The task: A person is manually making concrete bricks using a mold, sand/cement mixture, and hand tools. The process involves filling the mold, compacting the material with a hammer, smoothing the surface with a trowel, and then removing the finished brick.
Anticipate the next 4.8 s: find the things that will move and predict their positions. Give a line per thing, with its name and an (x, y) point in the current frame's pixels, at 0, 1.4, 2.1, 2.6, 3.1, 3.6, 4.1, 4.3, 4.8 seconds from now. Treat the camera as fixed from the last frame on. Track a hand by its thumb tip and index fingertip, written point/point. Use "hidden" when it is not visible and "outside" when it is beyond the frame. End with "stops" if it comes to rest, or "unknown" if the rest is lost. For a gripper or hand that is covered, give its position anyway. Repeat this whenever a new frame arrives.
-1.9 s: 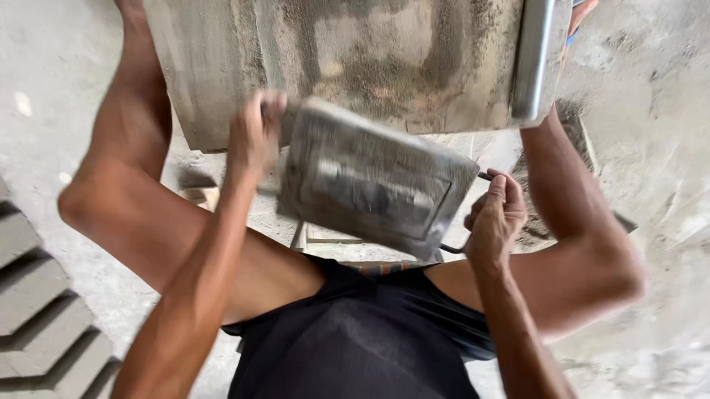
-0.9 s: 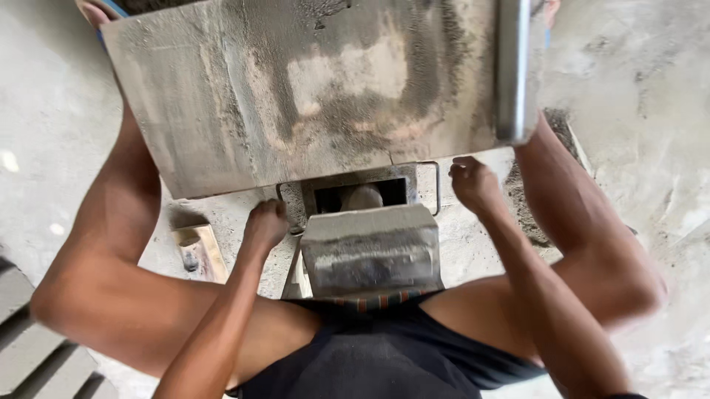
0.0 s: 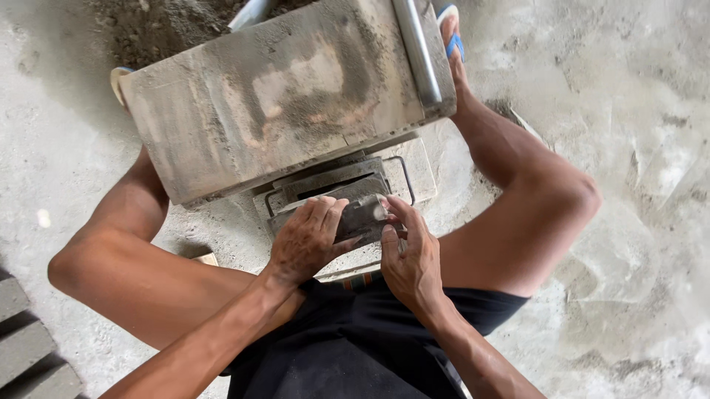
fresh concrete brick: (311, 208) (233, 214) hidden hidden hidden hidden outside outside outside
dark finishing trowel: (349, 218) outside stops
left hand: (363, 242)/(344, 203) (107, 219)/(169, 211) unknown
right hand: (387, 230)/(385, 196) (300, 144)/(298, 160) unknown

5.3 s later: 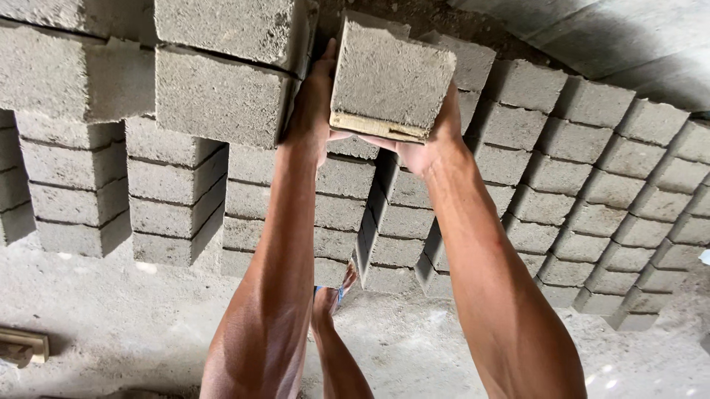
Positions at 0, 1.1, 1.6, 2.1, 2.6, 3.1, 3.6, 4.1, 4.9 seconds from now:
dark rectangular base plate: (378, 127) (384, 126) outside hidden outside outside outside outside outside
left hand: (333, 47)/(353, 57) (311, 74)/(344, 79) outside unknown
right hand: (446, 63)/(391, 58) (395, 120)/(382, 114) outside unknown

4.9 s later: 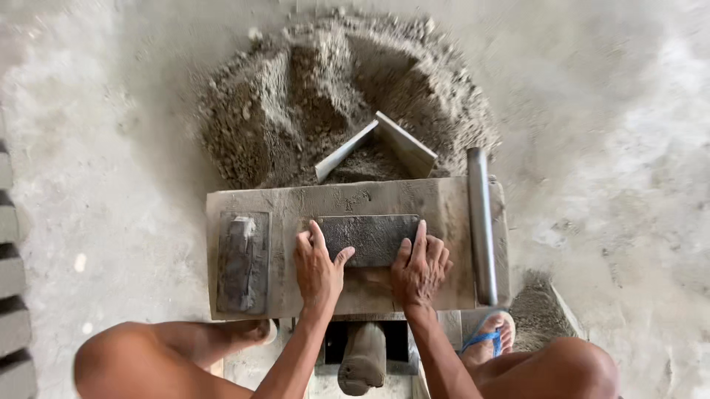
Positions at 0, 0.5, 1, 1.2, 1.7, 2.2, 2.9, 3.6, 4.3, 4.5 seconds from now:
metal brick mold with handles: (366, 341) (366, 341) (366, 341) (365, 322) (373, 363) (368, 228) (375, 224) stops
dark rectangular base plate: (365, 241) (372, 223) (372, 223) (372, 223) (372, 223) hidden hidden hidden hidden hidden
flat scraper plate: (346, 150) (346, 150) (346, 150) (346, 150) (346, 150) (346, 150) (360, 118) (356, 68) (321, 122) (323, 118)
flat scraper plate: (406, 144) (406, 144) (406, 144) (406, 144) (406, 144) (406, 144) (396, 113) (428, 68) (387, 118) (391, 118)
left hand: (355, 254)/(313, 229) (336, 304)/(326, 305) (300, 316)/(290, 315) (306, 311)/(303, 326) (277, 338)/(281, 358) (258, 219)/(274, 227) (355, 143)/(346, 144) (337, 81)/(337, 85) (320, 143)/(319, 147) (322, 140)/(321, 141)
right hand: (408, 244)/(426, 225) (449, 298)/(449, 302) (445, 320)/(451, 310) (431, 318)/(439, 313) (470, 337)/(468, 364) (474, 203)/(460, 218) (396, 125)/(402, 121) (429, 85)/(435, 95) (382, 125)/(383, 144) (391, 128)/(389, 138)

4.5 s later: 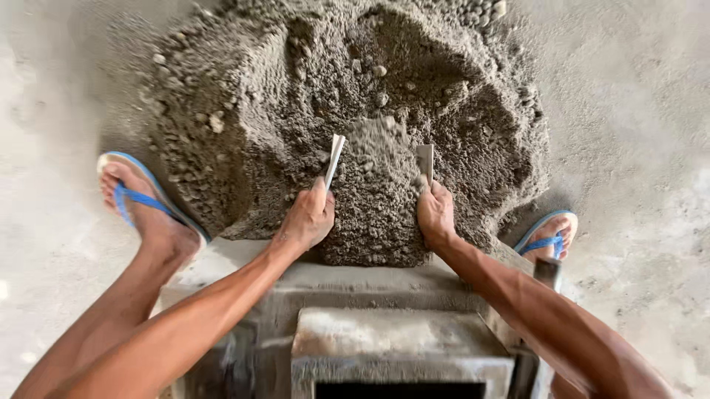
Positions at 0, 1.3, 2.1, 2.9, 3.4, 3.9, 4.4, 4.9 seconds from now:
flat scraper plate: (333, 164) outside (361, 244) outside outside outside outside outside
flat scraper plate: (425, 166) (478, 395) (507, 315) (353, 329) outside outside outside outside
left hand: (330, 200)/(326, 190) outside/(326, 394) (336, 273)/(336, 239) outside outside outside outside outside
right hand: (424, 186)/(419, 200) outside (554, 370)/(558, 374) (420, 380)/(390, 351) outside outside outside outside

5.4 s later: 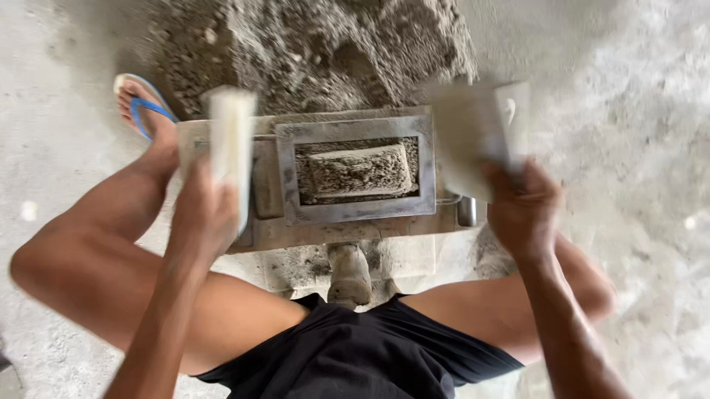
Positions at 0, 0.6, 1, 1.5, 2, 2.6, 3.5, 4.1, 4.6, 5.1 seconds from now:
wooden tamper block with handle: hidden (185, 313) (185, 313) (185, 313) (180, 314) outside (395, 156) (364, 179) (357, 168) (354, 168)
steel pipe: (467, 208) (467, 208) (467, 208) (467, 208) hidden hidden (471, 142) (457, 170) (466, 175) (447, 184)
flat scraper plate: (231, 155) (278, 20) (326, 68) (323, 73) stops
flat scraper plate: (477, 135) (426, 20) (373, 64) (387, 54) stops
left hand: (239, 195)/(224, 167) (266, 41)/(264, 30) (319, 93)/(308, 86) (47, 131)/(62, 95) (210, 305)/(187, 304) outside (437, 189)/(410, 148) (375, 210)/(354, 131) (323, 211)/(316, 138) (323, 212)/(315, 143)
right hand: (479, 179)/(488, 196) (438, 36)/(440, 35) (396, 75)/(397, 72) (168, 62)/(151, 53) (165, 306)/(171, 298) (289, 71)/(284, 52) (469, 133)/(480, 134) (453, 191)/(448, 185) (440, 215)/(448, 214) (420, 221)/(408, 213)

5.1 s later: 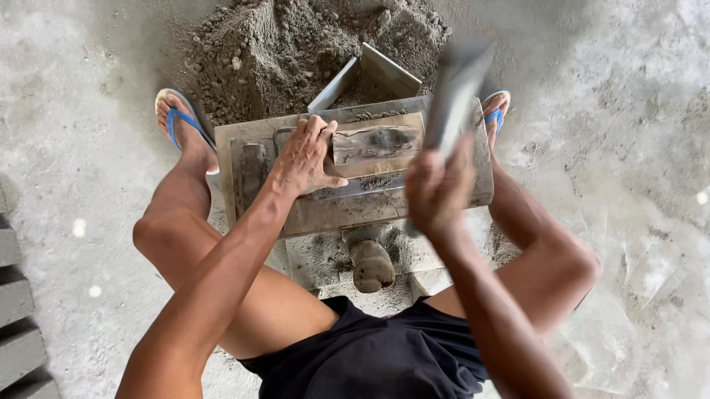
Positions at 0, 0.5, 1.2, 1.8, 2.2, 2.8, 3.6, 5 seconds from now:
wooden tamper block with handle: (368, 144) (369, 139) (389, 130) (398, 132) (138, 212) (183, 243) hidden hidden
steel pipe: (446, 127) (432, 129) (463, 164) (439, 107) stops
small gray metal scraper: (580, 291) (580, 291) (580, 291) (580, 291) (580, 291) hidden hidden (486, 275)
left hand: (344, 188)/(334, 129) (346, 189)/(332, 129) (388, 171)/(374, 116) (394, 163)/(388, 130) (214, 192)/(174, 156) (230, 228)/(206, 213) (395, 156)/(397, 119) (644, 286)/(598, 266)
right hand: (426, 147)/(417, 153) (408, 134)/(402, 152) (455, 136)/(448, 169) (435, 135)/(420, 126) (210, 173)/(190, 155) (236, 230)/(231, 208) (403, 140)/(416, 108) (491, 280)/(485, 282)

